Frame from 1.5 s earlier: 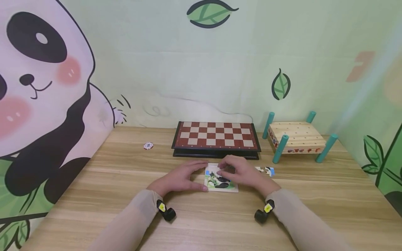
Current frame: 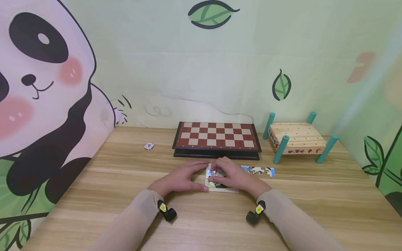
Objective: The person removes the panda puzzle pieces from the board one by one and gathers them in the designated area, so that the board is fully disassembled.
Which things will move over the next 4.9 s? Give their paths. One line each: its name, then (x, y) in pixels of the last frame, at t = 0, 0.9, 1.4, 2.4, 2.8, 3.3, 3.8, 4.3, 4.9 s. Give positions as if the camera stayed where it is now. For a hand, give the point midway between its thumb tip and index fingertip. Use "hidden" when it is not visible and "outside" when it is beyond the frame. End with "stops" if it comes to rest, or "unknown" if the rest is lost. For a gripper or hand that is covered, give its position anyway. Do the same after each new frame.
puzzle piece with blue sky and green leaves: (211, 173) (211, 173) (211, 172) (211, 173) (212, 172) (214, 172) (227, 173) (243, 175) (245, 179)
right hand: (208, 171) (208, 170) (208, 169) (208, 170) (209, 170) (211, 170) (223, 170) (238, 172) (241, 176)

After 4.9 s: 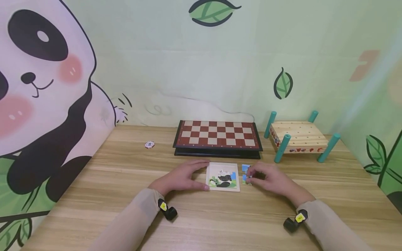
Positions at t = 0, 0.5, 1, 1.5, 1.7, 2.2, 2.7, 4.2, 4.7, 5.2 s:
right hand: (242, 175) (241, 175) (242, 175) (241, 176) (241, 176) (242, 175) (242, 172) (213, 170) stops

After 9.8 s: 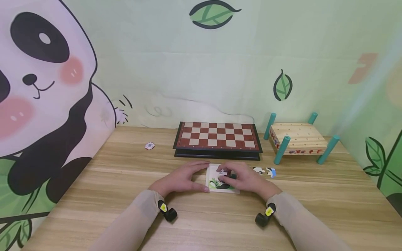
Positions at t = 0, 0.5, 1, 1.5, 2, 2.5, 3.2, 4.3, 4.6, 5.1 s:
black and white panda face puzzle piece: (222, 174) (223, 173) (232, 170) (244, 169) (261, 176) (263, 180) (261, 184) stops
right hand: (215, 171) (216, 170) (223, 166) (234, 166) (250, 173) (252, 176) stops

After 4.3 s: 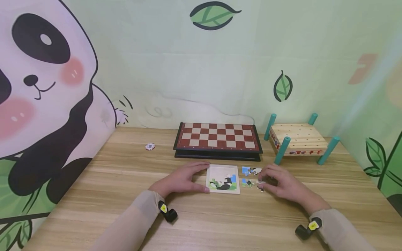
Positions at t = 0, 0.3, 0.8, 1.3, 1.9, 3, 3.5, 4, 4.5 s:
right hand: (252, 179) (252, 179) (252, 179) (249, 176) (229, 174) (224, 174) stops

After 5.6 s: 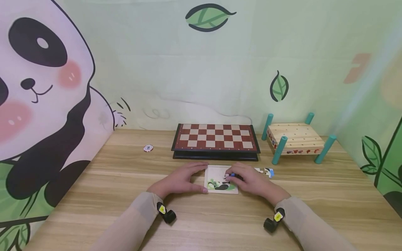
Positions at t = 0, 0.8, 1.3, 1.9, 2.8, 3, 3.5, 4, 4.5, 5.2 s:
puzzle piece with panda arm and blue sky: (231, 176) (249, 174) (266, 177) (276, 182) (274, 183) stops
right hand: (222, 174) (239, 172) (256, 175) (265, 179) (264, 179) (264, 178) (264, 178) (259, 172) (226, 175) (208, 178)

